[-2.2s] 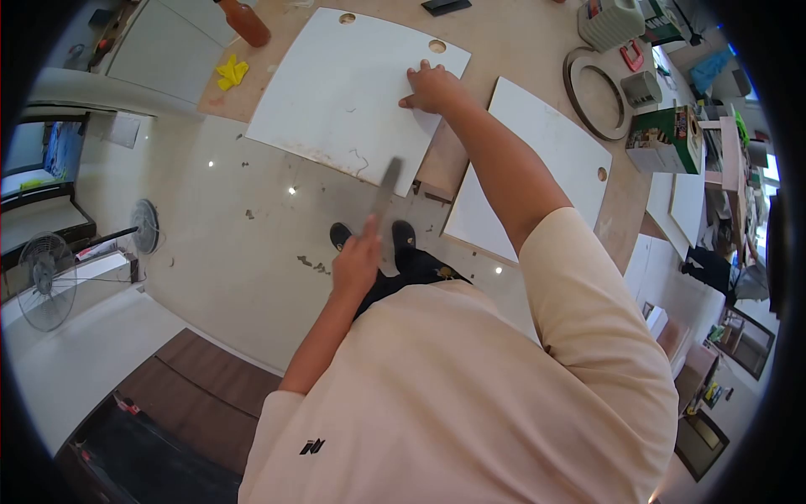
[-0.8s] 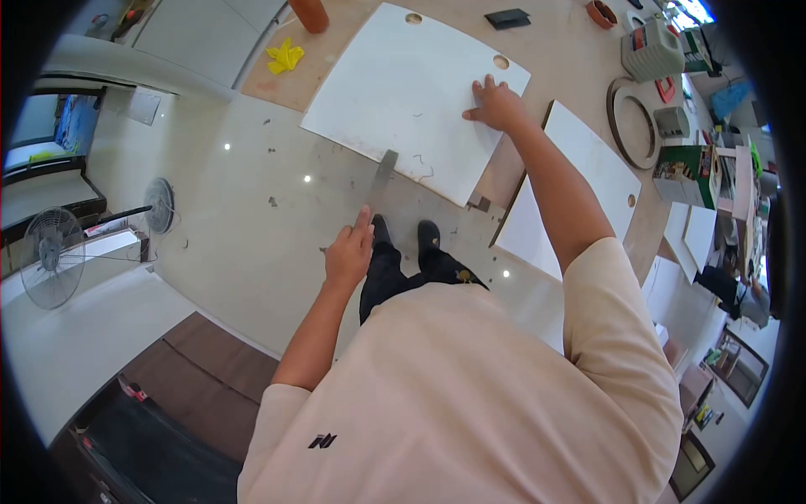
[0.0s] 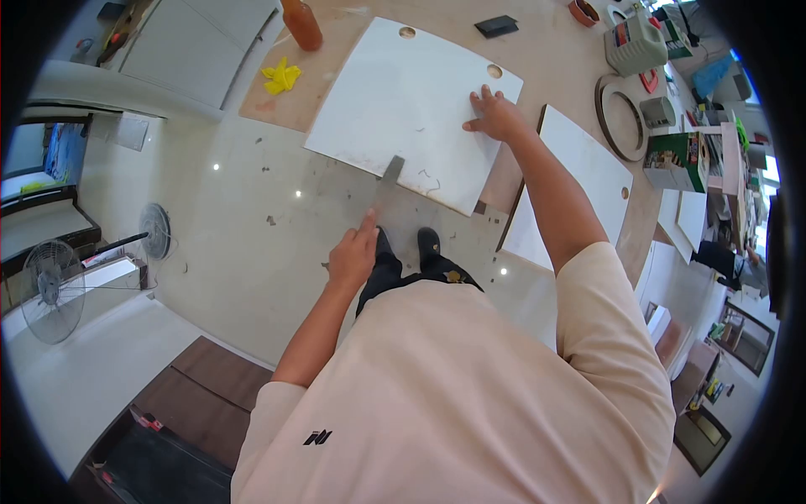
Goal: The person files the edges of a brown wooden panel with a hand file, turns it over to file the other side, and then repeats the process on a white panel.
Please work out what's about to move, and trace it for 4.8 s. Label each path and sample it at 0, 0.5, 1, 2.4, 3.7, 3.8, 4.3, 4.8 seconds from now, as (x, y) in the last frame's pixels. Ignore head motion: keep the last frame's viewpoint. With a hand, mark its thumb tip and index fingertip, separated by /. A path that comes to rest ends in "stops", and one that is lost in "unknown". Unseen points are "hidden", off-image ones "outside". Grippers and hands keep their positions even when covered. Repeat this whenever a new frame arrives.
flat metal hand file: (384, 189) (388, 181) (426, 160) (358, 209) (398, 211) (397, 211) (413, 195) (444, 195)
left hand: (382, 228)/(381, 202) (377, 226)/(376, 201) (405, 205)/(406, 181) (354, 250)/(340, 228) (386, 257)/(384, 234) (389, 254)/(388, 231) (402, 243)/(402, 217) (427, 239)/(430, 216)
right hand: (468, 126)/(472, 90) (467, 129)/(472, 94) (466, 129)/(471, 93) (430, 132)/(454, 98) (477, 141)/(487, 95) (471, 138)/(483, 94) (474, 127)/(480, 95) (474, 129)/(480, 97)

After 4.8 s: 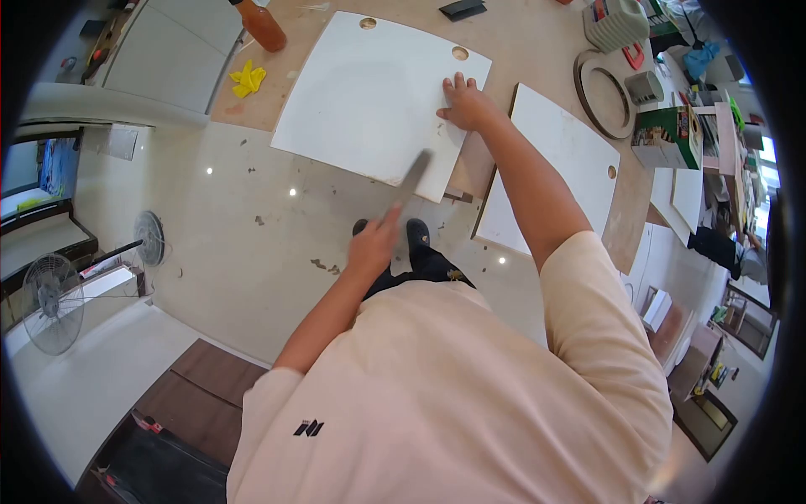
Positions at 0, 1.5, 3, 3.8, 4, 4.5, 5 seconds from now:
flat metal hand file: (411, 183) (366, 183) (411, 192) (432, 162) (380, 203) (386, 191) (407, 165)
left hand: (395, 229)/(396, 205) (365, 223)/(363, 195) (390, 237)/(392, 213) (421, 212)/(419, 183) (379, 249)/(372, 224) (382, 242)/(380, 218) (393, 211)/(394, 185)

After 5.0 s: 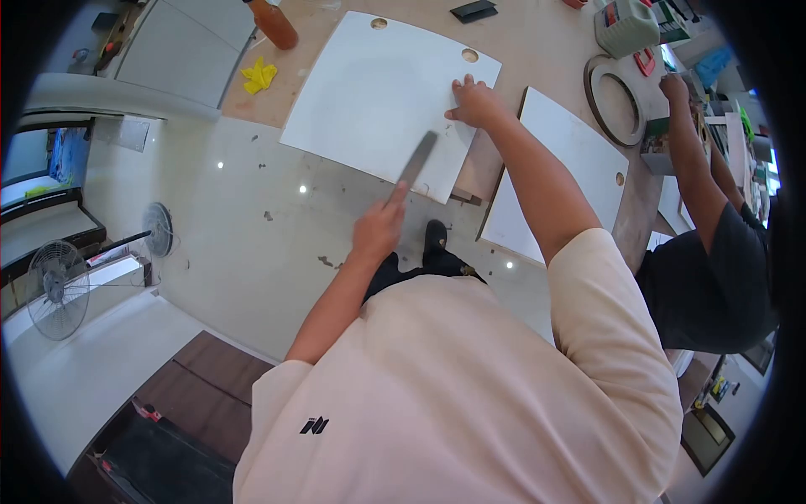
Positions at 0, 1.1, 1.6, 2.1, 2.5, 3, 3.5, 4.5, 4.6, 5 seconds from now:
flat metal hand file: (414, 165) (442, 191) (406, 207) (419, 193) (421, 194) (454, 176) (457, 178) (420, 209) (435, 190) (429, 184)
left hand: (398, 210)/(400, 184) (430, 238)/(428, 213) (409, 245)/(404, 222) (414, 243)/(413, 218) (414, 242)/(413, 218) (442, 227)/(442, 201) (444, 225)/(444, 199) (417, 252)/(415, 228) (427, 239)/(426, 214) (419, 233)/(418, 209)

